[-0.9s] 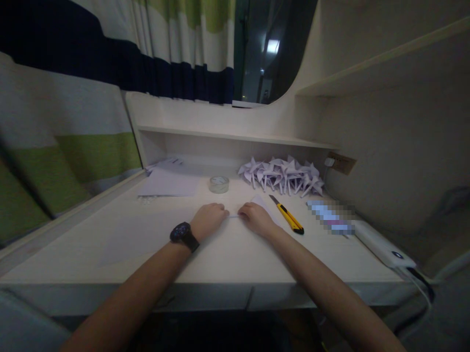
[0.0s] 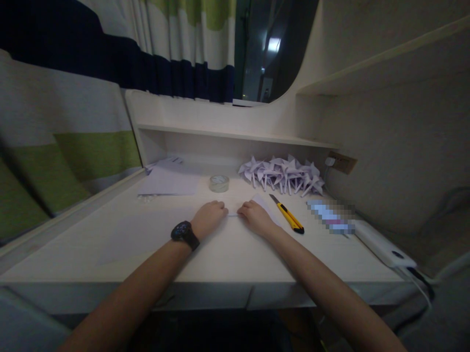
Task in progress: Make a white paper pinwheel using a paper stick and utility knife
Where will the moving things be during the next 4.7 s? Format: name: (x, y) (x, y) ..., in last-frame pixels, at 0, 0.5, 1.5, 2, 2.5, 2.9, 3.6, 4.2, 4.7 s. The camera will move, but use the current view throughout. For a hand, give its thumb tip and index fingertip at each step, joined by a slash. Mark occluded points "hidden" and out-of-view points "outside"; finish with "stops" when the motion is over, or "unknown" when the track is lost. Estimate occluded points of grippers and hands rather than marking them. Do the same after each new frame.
white paper strip (paper stick): (233, 214) (234, 205) (232, 202) (231, 208) (233, 207) (231, 208) (228, 216) (231, 215) (232, 219)
left hand: (222, 215)/(224, 218) (227, 205)/(228, 206) (229, 203)/(228, 202) (233, 211)/(232, 209) (232, 207)/(230, 208) (231, 212)/(230, 210) (225, 213)/(226, 213) (227, 220)/(228, 222) (222, 223)/(222, 227)
right hand: (243, 215)/(239, 216) (244, 205)/(241, 204) (244, 200)/(244, 204) (240, 210)/(239, 210) (241, 208)/(240, 205) (238, 216)/(233, 212) (240, 220)/(232, 218) (240, 224)/(233, 226) (244, 225)/(245, 226)

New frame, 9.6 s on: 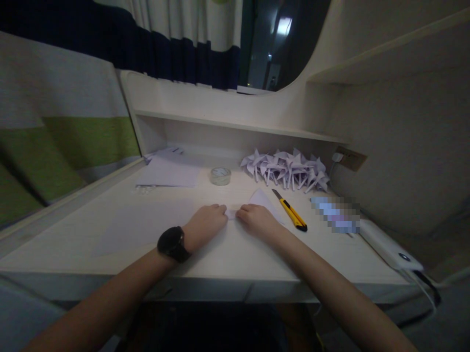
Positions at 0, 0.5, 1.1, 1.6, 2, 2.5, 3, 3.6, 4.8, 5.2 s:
left hand: (222, 219)/(220, 223) (224, 212)/(226, 216) (224, 212)/(224, 217) (222, 213)/(223, 217) (218, 210)/(220, 214) (215, 209)/(214, 214) (215, 208)/(216, 213) (218, 210)/(214, 214) (217, 209)/(216, 214) (227, 216)/(228, 217)

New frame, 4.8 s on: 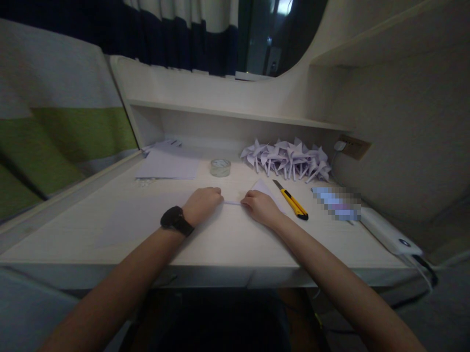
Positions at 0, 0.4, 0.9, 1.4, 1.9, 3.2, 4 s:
white paper strip (paper stick): (231, 202) (234, 203) (236, 200) (236, 199) (233, 200) (219, 166) (213, 167)
left hand: (218, 200)/(217, 205) (228, 207)/(230, 209) (230, 203)/(233, 203) (231, 202)/(232, 202) (234, 205)/(235, 199) (223, 170)/(216, 168) (214, 170)/(216, 171)
right hand: (247, 205)/(246, 209) (244, 208)/(240, 209) (244, 201)/(238, 200) (242, 202)/(239, 202) (244, 204)/(239, 205) (234, 170)/(236, 171) (233, 168)/(235, 172)

